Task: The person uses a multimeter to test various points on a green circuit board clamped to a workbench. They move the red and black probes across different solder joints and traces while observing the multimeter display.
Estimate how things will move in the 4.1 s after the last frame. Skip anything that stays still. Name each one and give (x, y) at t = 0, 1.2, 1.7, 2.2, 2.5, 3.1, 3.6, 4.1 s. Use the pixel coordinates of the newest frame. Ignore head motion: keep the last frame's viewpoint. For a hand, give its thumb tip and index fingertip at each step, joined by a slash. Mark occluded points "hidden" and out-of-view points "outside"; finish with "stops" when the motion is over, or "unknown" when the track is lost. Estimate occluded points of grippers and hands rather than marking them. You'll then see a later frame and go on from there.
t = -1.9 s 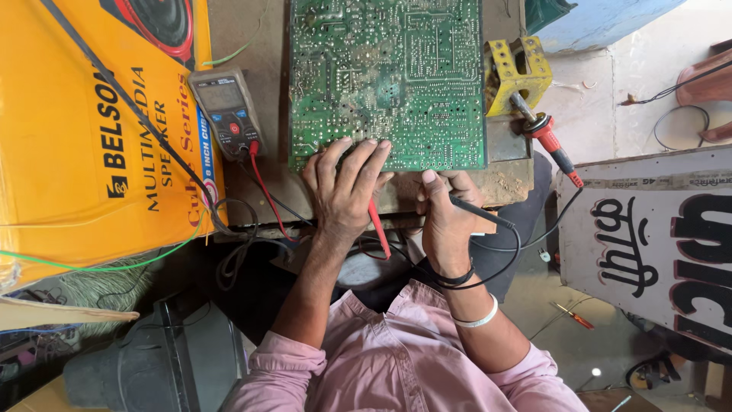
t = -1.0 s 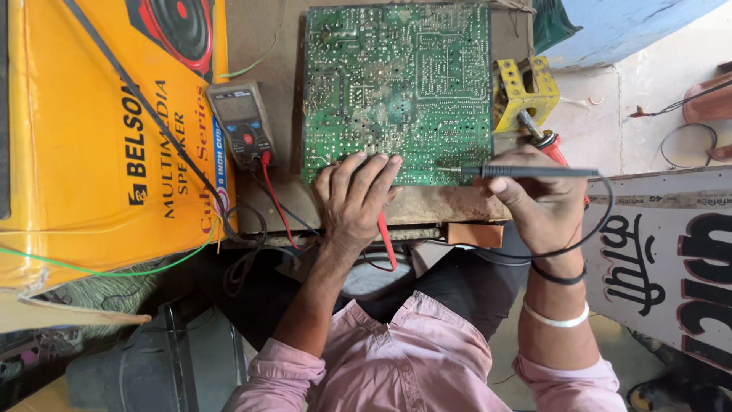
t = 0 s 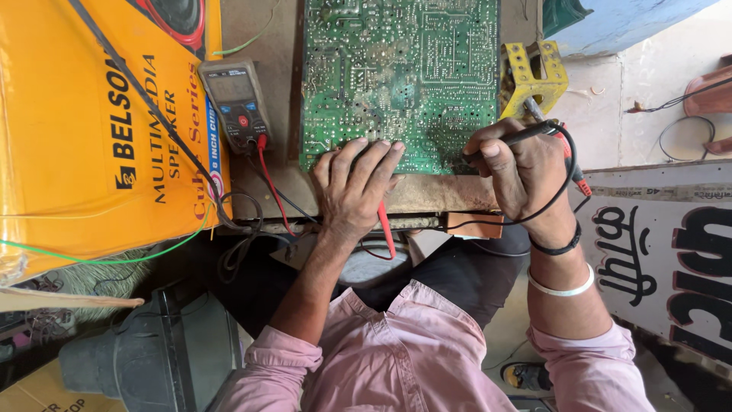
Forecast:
black multimeter probe: (515, 137) (491, 151) (486, 144) (533, 165) (490, 213) (484, 191) (479, 156) (463, 176)
red multimeter probe: (384, 222) (386, 218) (387, 219) (385, 222) (387, 224) (387, 222) (385, 229) (361, 220)
left hand: (403, 176)/(397, 144) (407, 173)/(400, 143) (406, 172)/(400, 144) (402, 173)/(397, 144) (407, 178)/(402, 149) (411, 179)/(405, 145) (417, 188)/(400, 156) (393, 206)/(347, 184)
right hand: (486, 137)/(474, 148) (447, 158)/(449, 154) (448, 151)/(452, 153) (505, 157)/(490, 145) (471, 196)/(483, 184) (463, 170)/(473, 158) (456, 129)/(453, 117) (440, 154)/(436, 148)

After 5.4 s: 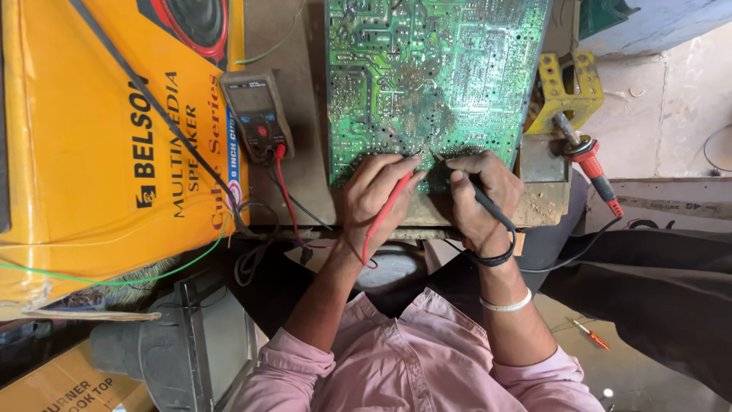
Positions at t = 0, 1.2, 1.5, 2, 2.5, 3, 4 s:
black multimeter probe: (480, 197) (480, 198) (472, 201) (477, 195) (479, 197) (493, 204) (493, 184)
right hand: (458, 171)/(457, 164) (454, 170)/(453, 164) (450, 175)/(447, 168) (453, 168)/(453, 160) (456, 170)/(455, 165) (474, 170)/(473, 166) (472, 155)/(482, 148)

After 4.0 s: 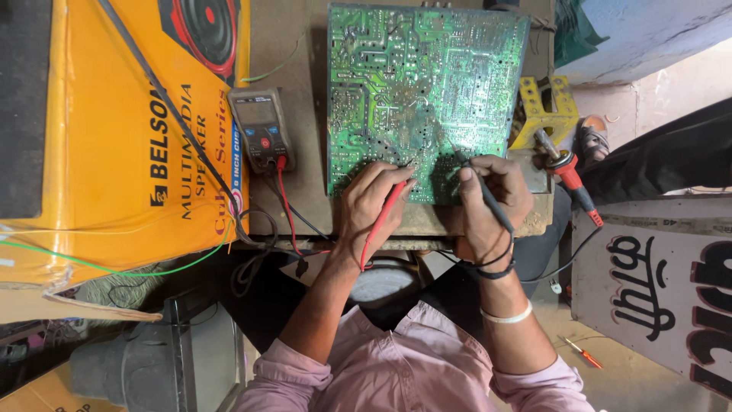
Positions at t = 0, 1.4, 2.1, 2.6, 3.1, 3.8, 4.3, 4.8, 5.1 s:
black multimeter probe: (486, 195) (445, 139) (445, 125) (442, 118) (449, 123) (409, 156) (418, 178) stops
red multimeter probe: (387, 208) (389, 211) (387, 212) (385, 215) (387, 215) (373, 225) (393, 223) (400, 225) (400, 224)
red and black soldering iron: (566, 173) (566, 173) (566, 173) (566, 173) (566, 173) (566, 173) (566, 173) (561, 178) (559, 196)
left hand: (412, 183)/(409, 167) (415, 184)/(412, 170) (412, 185)/(410, 172) (412, 186)/(409, 174) (411, 187)/(410, 173) (413, 191)/(401, 186) (429, 197)/(414, 186) stops
right hand: (466, 167)/(476, 161) (435, 131)/(438, 116) (442, 129)/(449, 112) (440, 125)/(446, 110) (449, 132)/(456, 115) (424, 209)/(411, 177) (573, 215)/(557, 193) (592, 216)/(552, 184) (577, 234)/(564, 210)

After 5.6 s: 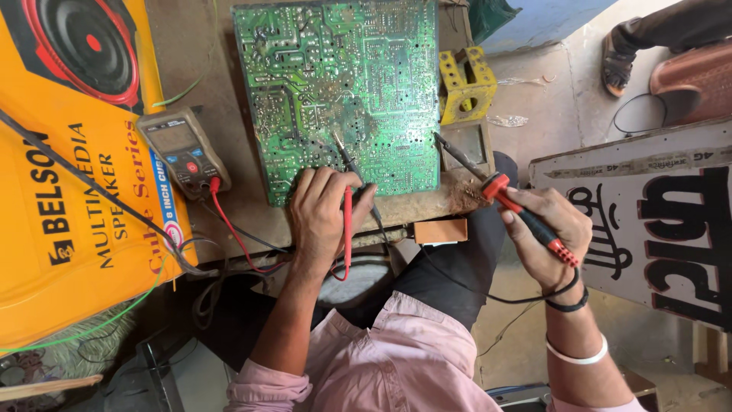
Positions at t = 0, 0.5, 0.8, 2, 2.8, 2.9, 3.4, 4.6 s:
red and black soldering iron: (503, 195) (506, 189) (515, 170) (492, 196) (503, 193) (502, 193) (499, 193) (497, 176)
right hand: (505, 213)/(513, 192) (512, 211)/(513, 188) (533, 195)/(525, 175) (493, 221)/(489, 203) (512, 216)/(516, 192) (514, 219)/(520, 198) (506, 214)/(513, 200) (502, 186)/(507, 169)

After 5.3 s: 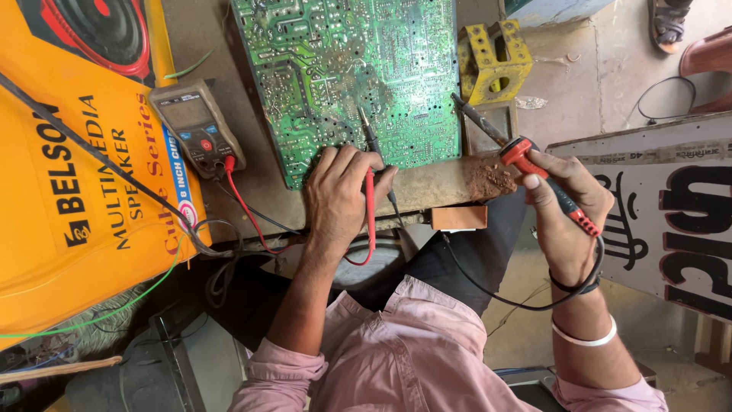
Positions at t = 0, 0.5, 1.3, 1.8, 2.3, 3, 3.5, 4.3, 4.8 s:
black multimeter probe: (375, 150) (376, 150) (387, 188) (384, 189) (378, 193) (380, 193) (380, 197) (374, 200) (417, 203)
red multimeter probe: (369, 203) (371, 201) (369, 187) (365, 194) (362, 194) (362, 190) (362, 194) (357, 196) (349, 194)
red and black soldering iron: (523, 158) (529, 151) (533, 165) (554, 166) (509, 128) stops
left hand: (394, 170)/(373, 169) (394, 170)/(374, 167) (393, 160)/(366, 145) (381, 158)/(367, 151) (380, 161)/(361, 146) (380, 161)/(364, 148) (380, 164)/(364, 151) (374, 161)/(358, 150) (378, 163)/(357, 149)
right hand: (526, 175)/(530, 155) (531, 168)/(540, 148) (552, 177)/(545, 156) (572, 182)/(564, 163) (517, 159)/(522, 125) (582, 334)/(593, 355) outside (372, 205)/(388, 159) (428, 211)/(416, 159)

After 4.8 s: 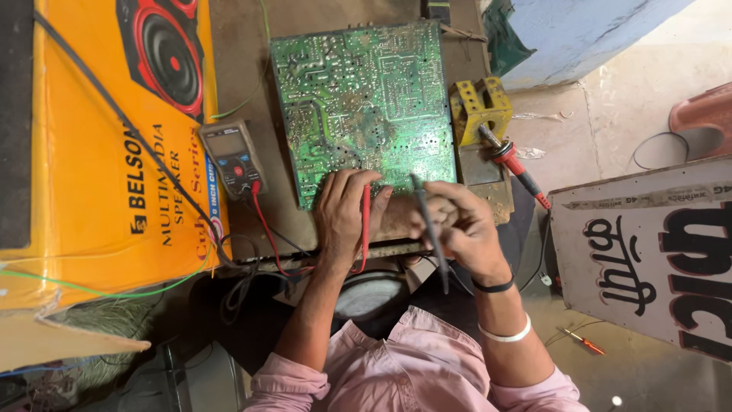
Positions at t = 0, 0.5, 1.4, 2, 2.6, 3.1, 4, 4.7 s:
green circuit board: (366, 112) (361, 111) (373, 111) (369, 113) (370, 119) (375, 145) (369, 145) (363, 136)
black multimeter probe: (428, 223) (324, 263) (333, 259) (391, 218) (382, 214) (375, 246) (439, 224) (434, 217)
red multimeter probe: (366, 215) (363, 208) (367, 204) (354, 221) (351, 223) (340, 236) (361, 216) (370, 219)
left hand: (393, 188)/(375, 175) (383, 182)/(372, 176) (386, 181)/(378, 168) (376, 184)/(374, 173) (372, 185)/(370, 174) (360, 199)/(358, 185) (378, 182)/(367, 151) (386, 184)/(381, 157)
right hand: (437, 231)/(427, 184) (361, 249)/(365, 218) (366, 258)/(371, 244) (385, 227)/(391, 198) (379, 211)/(379, 188) (379, 238)/(379, 217) (454, 216)/(435, 190) (424, 203)/(422, 173)

